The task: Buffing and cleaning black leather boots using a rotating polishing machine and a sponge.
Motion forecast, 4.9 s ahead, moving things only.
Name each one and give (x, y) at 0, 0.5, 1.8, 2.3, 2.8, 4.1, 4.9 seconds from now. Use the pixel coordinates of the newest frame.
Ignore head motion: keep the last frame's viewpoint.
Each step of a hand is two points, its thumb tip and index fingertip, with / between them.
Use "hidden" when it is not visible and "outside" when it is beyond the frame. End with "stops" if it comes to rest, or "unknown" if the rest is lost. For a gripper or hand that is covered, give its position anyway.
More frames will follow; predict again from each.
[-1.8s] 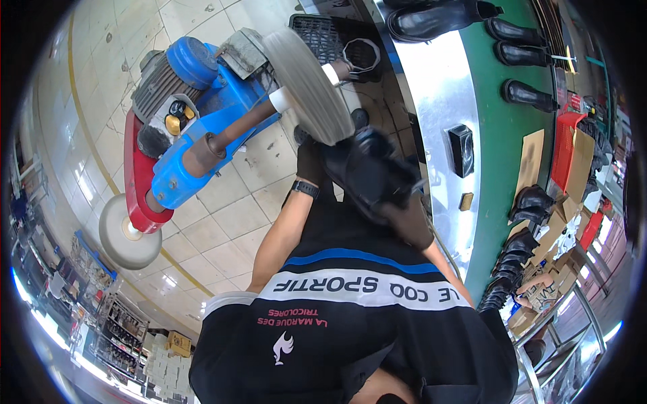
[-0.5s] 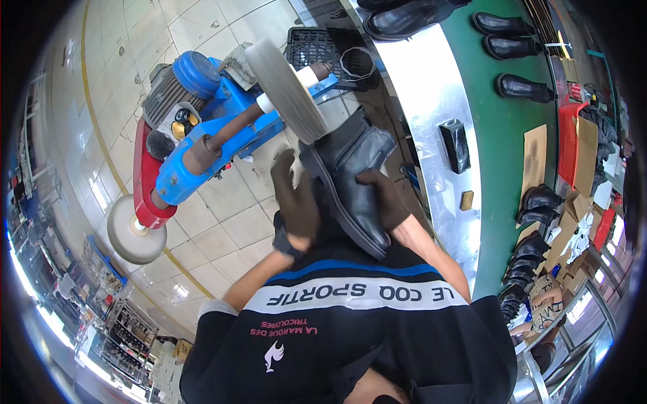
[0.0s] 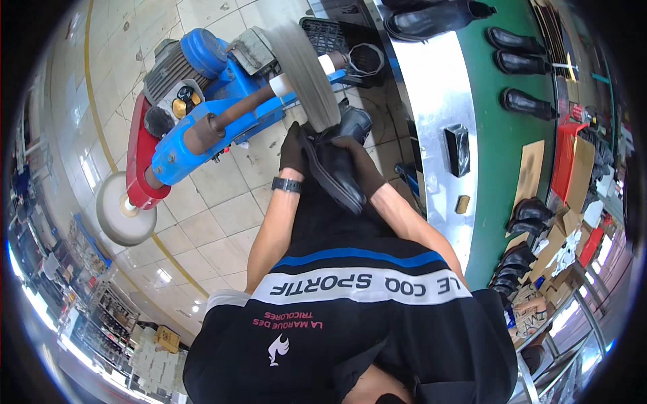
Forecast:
black leather ankle boot: (337, 157) (334, 171) (338, 156) (311, 130) (386, 174) (533, 202) (533, 202)
black leather ankle boot: (528, 104) (528, 104) (528, 104) (528, 104) (528, 104) (528, 104) (478, 148)
left hand: (296, 127)/(310, 124) (293, 158)/(305, 146) (300, 150)/(307, 141) (284, 120)/(291, 117) (326, 189)/(346, 174) (406, 129)/(403, 114) (443, 161)/(450, 140)
right hand: (341, 146)/(328, 148) (364, 219)/(369, 165) (364, 145)/(347, 145) (339, 103)/(320, 113) (425, 214)/(430, 175) (504, 130)/(506, 131) (517, 177)/(526, 133)

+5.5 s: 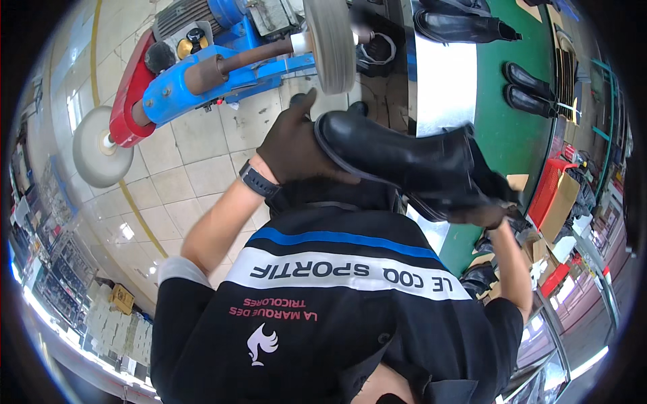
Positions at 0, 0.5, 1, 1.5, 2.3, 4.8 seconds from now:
black leather ankle boot: (414, 164) (369, 140) (359, 147) (312, 124) (319, 114) (358, 145)
left hand: (345, 134)/(370, 114) (317, 64)/(339, 65) (313, 72)/(342, 79) (327, 87)/(354, 93) (268, 64)/(268, 67) (321, 107)/(334, 103)
right hand: (451, 212)/(440, 178) (368, 161)/(366, 150) (348, 187)/(363, 160) (335, 144)/(334, 109) (366, 121)/(334, 132) (383, 165)/(362, 137)

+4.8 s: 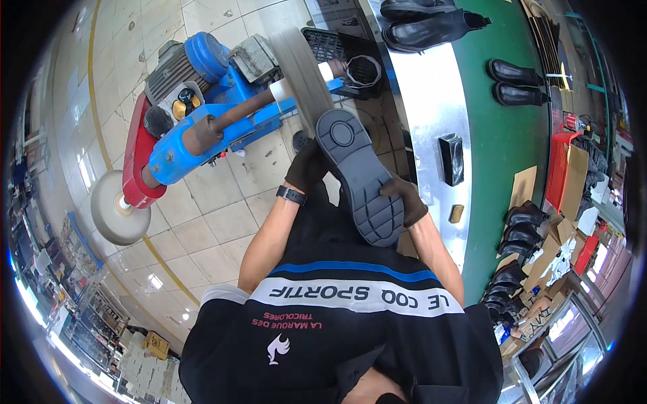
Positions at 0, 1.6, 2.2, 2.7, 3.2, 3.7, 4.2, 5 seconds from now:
black leather ankle boot: (526, 215) (526, 215) (526, 215) (526, 215) (526, 215) (526, 215) (524, 235) hidden
black leather ankle boot: (359, 177) (330, 140) (523, 187) (510, 209) (515, 198) (520, 199) (520, 217) (525, 225)
black rectangular polishing block: (451, 160) (451, 160) (451, 160) (451, 160) (451, 160) (451, 160) (451, 160) (438, 154)
left hand: (317, 147)/(329, 140) (309, 127)/(324, 125) (361, 129)/(366, 142) (351, 150)/(350, 156) (407, 140)/(403, 139) (486, 179)/(496, 174) (482, 181)/(492, 176) (330, 185)/(326, 180)
right hand: (384, 193)/(361, 168) (340, 130)/(333, 130) (511, 196)/(508, 192) (476, 191)/(477, 190) (507, 194)/(511, 211) (502, 190)/(516, 215) (499, 207)/(510, 230) (423, 168)/(439, 157)

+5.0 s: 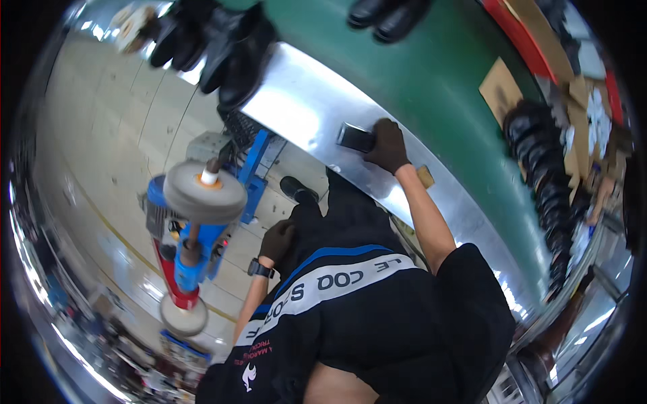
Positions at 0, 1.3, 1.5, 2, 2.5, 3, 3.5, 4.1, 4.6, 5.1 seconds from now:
black leather ankle boot: (402, 20) (402, 20) (402, 20) (409, 21) (368, 45) (302, 194) (286, 218) (278, 228) (261, 234) (248, 226)
black rectangular polishing block: (359, 139) (251, 209) (285, 179) (364, 141) stops
left hand: (296, 225)/(295, 221) (286, 209)/(278, 192) (285, 213)/(289, 203) (283, 197)/(284, 190) (343, 133)/(294, 97) (266, 172)/(256, 151) (233, 204)/(250, 184) (252, 195)/(271, 180) (265, 200)/(278, 189) (217, 224)/(228, 219)
right hand: (370, 153)/(377, 132) (278, 216)/(273, 179) (307, 188)/(307, 159) (413, 31)/(426, 18) (405, 50)/(412, 38) (368, 206)/(381, 122) (336, 225)/(333, 211) (297, 251)/(290, 219) (282, 234)/(261, 214) (286, 196)/(278, 214)

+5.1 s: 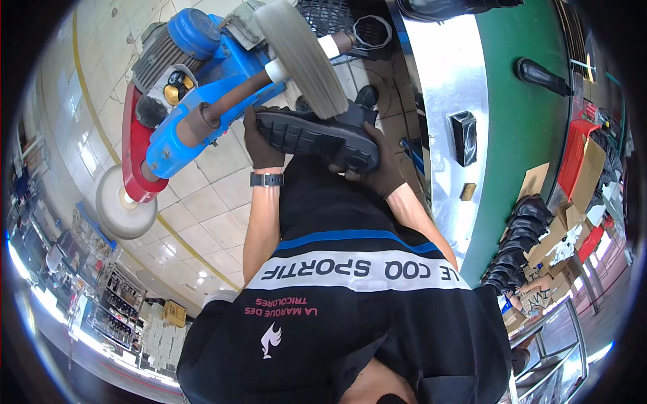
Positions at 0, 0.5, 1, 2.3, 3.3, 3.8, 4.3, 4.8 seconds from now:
black leather ankle boot: (318, 136) (380, 151) (347, 169) (359, 163) (307, 126) (425, 165) (575, 216) (537, 197)
left hand: (249, 109)/(268, 110) (404, 129)/(396, 111) (300, 119)/(311, 107) (332, 131)/(341, 114) (290, 106)/(297, 98) (336, 165)/(343, 142) (480, 176)/(494, 146) (433, 84)/(426, 64)
right hand: (370, 128)/(340, 139) (316, 177)/(324, 133) (354, 150)/(340, 150) (390, 172)/(379, 147) (351, 89)/(325, 96) (409, 177)/(429, 141) (503, 207)/(525, 202) (512, 194)/(510, 188)

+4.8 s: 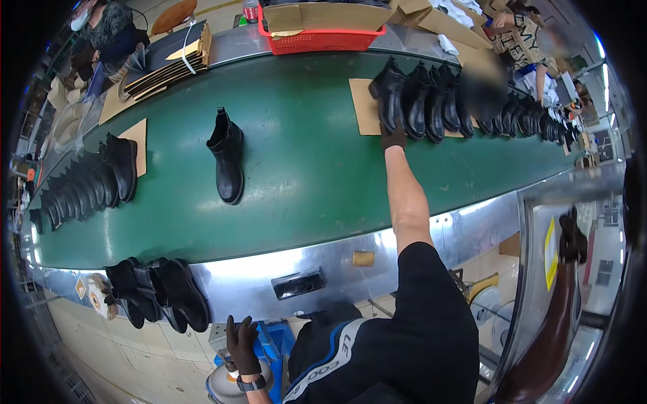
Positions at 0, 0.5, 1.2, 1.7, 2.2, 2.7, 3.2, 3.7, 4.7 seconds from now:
black leather ankle boot: (389, 96) (386, 91) (397, 109) stops
black leather ankle boot: (227, 157) (227, 157) (226, 190) (268, 370) (299, 393) (307, 378) (304, 389) (312, 398) (325, 369)
left hand: (247, 329)/(237, 316) (268, 351)/(260, 341) (269, 333)/(259, 320) (297, 403)/(259, 375) outside/(280, 393) (311, 386)/(283, 391) outside/(281, 398) (289, 399)/(270, 393) (303, 391)/(277, 367)
right hand: (398, 118)/(393, 117) (390, 112)/(392, 123) (233, 206)/(229, 189) (275, 337)/(236, 312) (323, 372)/(293, 375) (296, 356)/(308, 338) (309, 365)/(314, 337) (312, 380)/(317, 354) (307, 286)/(299, 270)

